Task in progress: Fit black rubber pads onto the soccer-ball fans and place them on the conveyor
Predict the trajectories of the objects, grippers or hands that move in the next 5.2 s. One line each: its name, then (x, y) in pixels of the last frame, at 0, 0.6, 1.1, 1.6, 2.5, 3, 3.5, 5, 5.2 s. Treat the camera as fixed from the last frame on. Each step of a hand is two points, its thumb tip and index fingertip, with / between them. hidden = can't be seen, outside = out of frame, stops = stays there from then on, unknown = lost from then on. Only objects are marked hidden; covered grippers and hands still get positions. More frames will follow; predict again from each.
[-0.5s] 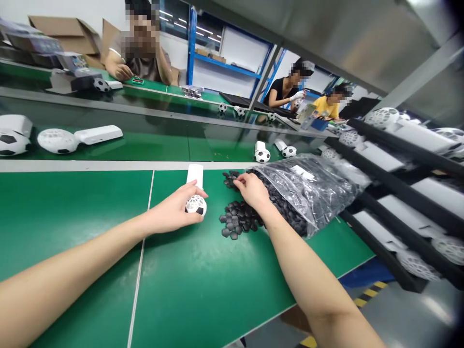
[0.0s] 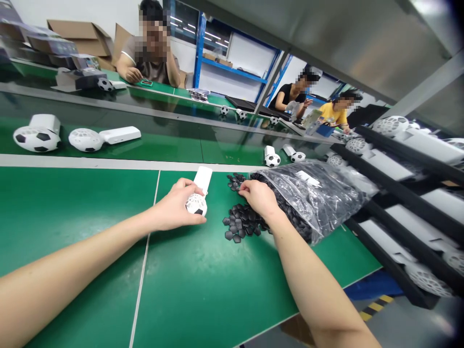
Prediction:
white soccer-ball fan: (199, 195) (196, 192) (198, 198) (198, 200) (201, 180) (232, 151) stops
white soccer-ball fan: (102, 138) (102, 138) (102, 138) (102, 138) (102, 138) (165, 145) (205, 203) (191, 203) (192, 202)
black rubber pad: hidden hidden (227, 190) (207, 206) (201, 194) hidden hidden hidden hidden
left hand: (205, 220)/(203, 198) (196, 213)/(199, 196) (195, 219)/(203, 197) (191, 218)/(203, 198) (200, 195)/(202, 181) (175, 149)/(169, 142) (194, 228)/(205, 201) (206, 211)/(202, 186) (207, 209)/(203, 189)
right hand: (242, 192)/(241, 193) (232, 188)/(231, 187) (228, 193)/(224, 191) (211, 207)/(208, 208) (206, 198)/(209, 197) (239, 184)/(237, 185) (225, 191)/(222, 190) (206, 206)/(209, 207) (206, 206)/(210, 196)

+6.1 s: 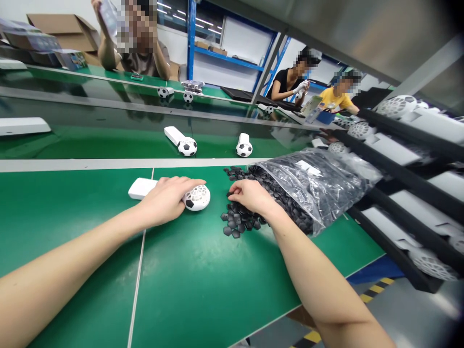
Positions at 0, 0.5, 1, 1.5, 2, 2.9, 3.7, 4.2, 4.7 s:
white soccer-ball fan: (185, 195) (190, 195) (188, 194) (188, 193) (189, 194) (188, 194) (195, 193) stops
black rubber pad: hidden (229, 193) (201, 207) (201, 206) (200, 206) (198, 207) (186, 207) stops
black rubber pad: hidden hidden hidden hidden hidden hidden (219, 187) (211, 197) (208, 201)
left hand: (181, 199)/(204, 183) (179, 195)/(205, 185) (206, 219)/(203, 185) (206, 213)/(202, 189) (206, 212)/(204, 189) (204, 216)/(203, 187) (195, 216)/(208, 192) (192, 215)/(209, 192) (202, 217)/(209, 195)
right hand: (231, 198)/(230, 196) (229, 196)/(227, 193) (206, 206)/(199, 210) (202, 206)/(200, 186) (200, 205)/(202, 190) (232, 182)/(231, 183) (221, 192)/(216, 190) (216, 197)/(210, 196) (210, 203)/(208, 203)

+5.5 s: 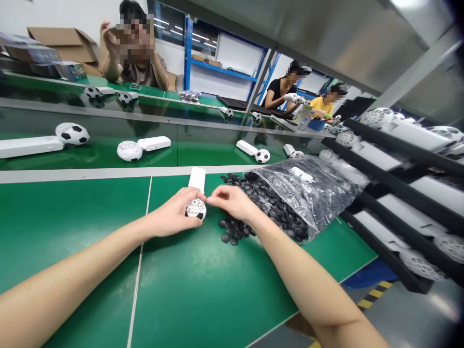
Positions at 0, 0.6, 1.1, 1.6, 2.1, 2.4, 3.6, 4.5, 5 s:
white soccer-ball fan: (196, 200) (190, 198) (196, 203) (193, 201) (136, 119) (233, 153) stops
white soccer-ball fan: (141, 147) (141, 147) (141, 147) (141, 147) (141, 147) (193, 135) (189, 206) (179, 209) (183, 210)
black rubber pad: (200, 216) (191, 214) (183, 214) hidden hidden hidden hidden hidden hidden
left hand: (199, 220)/(206, 204) (197, 221)/(196, 196) (197, 223)/(200, 200) (195, 218)/(200, 202) (152, 146)/(145, 137) (178, 153)/(178, 141) (201, 222)/(195, 189) (197, 232)/(201, 201) (196, 227)/(199, 196)
right hand: (211, 199)/(215, 201) (236, 188)/(230, 186) (201, 214)/(198, 217) (196, 210)/(202, 206) (224, 195)/(223, 189) (240, 195)/(238, 189) (223, 190)/(220, 191) (190, 221)/(199, 216) (198, 210)/(199, 194)

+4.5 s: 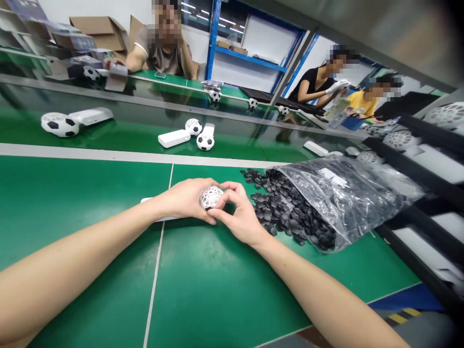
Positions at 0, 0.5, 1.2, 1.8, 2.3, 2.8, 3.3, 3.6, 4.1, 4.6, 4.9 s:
white soccer-ball fan: (203, 199) (210, 200) (217, 195) (214, 193) (217, 192) (229, 195) (223, 193) (221, 197) (221, 195) stops
black rubber pad: (209, 210) (211, 208) (205, 202) (204, 202) (205, 200) (203, 202) hidden hidden hidden hidden hidden
black rubber pad: hidden hidden (236, 190) (222, 204) (219, 204) (217, 205) (212, 207) (205, 205) hidden hidden hidden
black rubber pad: hidden hidden hidden hidden hidden hidden hidden (228, 198) (220, 206) (218, 206) (215, 205)
left hand: (216, 224)/(221, 193) (215, 219)/(219, 188) (198, 194)/(224, 185) (224, 217)/(221, 182) (224, 211)/(219, 190) (225, 212)/(220, 187) (228, 213)/(223, 191) (216, 216)/(228, 193) (223, 213)/(228, 193) (225, 215)/(227, 193) (222, 216)/(221, 193)
right hand: (210, 212)/(218, 208) (218, 202)/(219, 186) (239, 194)/(234, 192) (229, 202)/(219, 209) (219, 204)/(219, 188) (230, 187)/(230, 186) (261, 183)/(255, 179) (230, 202)/(228, 201) (219, 209)/(226, 205) (258, 193)/(258, 192) (249, 190)/(243, 188)

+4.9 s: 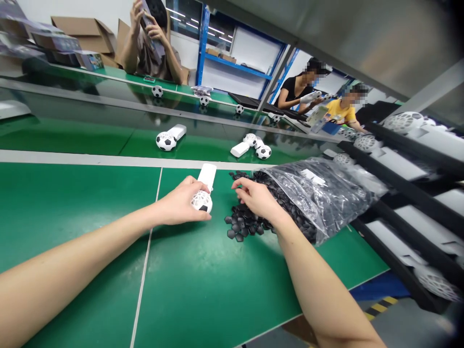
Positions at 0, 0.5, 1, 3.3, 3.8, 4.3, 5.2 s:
white soccer-ball fan: (204, 193) (207, 198) (205, 199) (176, 136) stops
white soccer-ball fan: (10, 111) (10, 111) (10, 111) hidden (165, 192) (197, 194) (198, 197)
black rubber pad: (204, 208) (189, 206) hidden hidden hidden hidden hidden
black rubber pad: hidden hidden hidden hidden (223, 193) (205, 208) (203, 208)
right hand: (237, 191)/(232, 190) (210, 207)/(207, 207) (202, 208)/(209, 206) (238, 186)/(237, 186) (223, 191)/(224, 195) (208, 208)/(208, 208) (206, 211)/(204, 206)

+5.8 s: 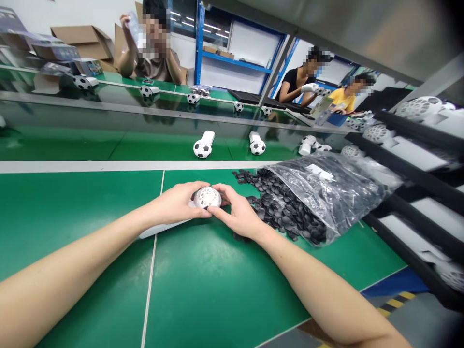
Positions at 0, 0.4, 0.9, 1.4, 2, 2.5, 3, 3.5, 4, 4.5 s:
black rubber pad: (208, 207) (210, 210) (199, 206) (197, 205) (197, 204) (198, 205) hidden hidden hidden hidden
black rubber pad: hidden hidden hidden (215, 206) (213, 208) (211, 209) (207, 210) (199, 212) (199, 211) hidden
black rubber pad: hidden hidden hidden hidden hidden hidden hidden (226, 203) (219, 207) (214, 208)
left hand: (211, 214)/(212, 188) (209, 214)/(211, 187) (191, 200)/(217, 188) (208, 218)/(214, 186) (217, 213)/(213, 190) (219, 217)/(213, 190) (217, 218)/(216, 192) (207, 219)/(218, 196) (205, 219)/(218, 197) (217, 214)/(218, 200)
right hand: (210, 209)/(210, 189) (232, 189)/(230, 187) (239, 200)/(238, 199) (219, 207)/(215, 209) (212, 210)/(220, 196) (244, 184)/(240, 179) (242, 189)/(238, 190) (232, 202)/(229, 203) (222, 208)/(219, 209) (214, 210)/(220, 206)

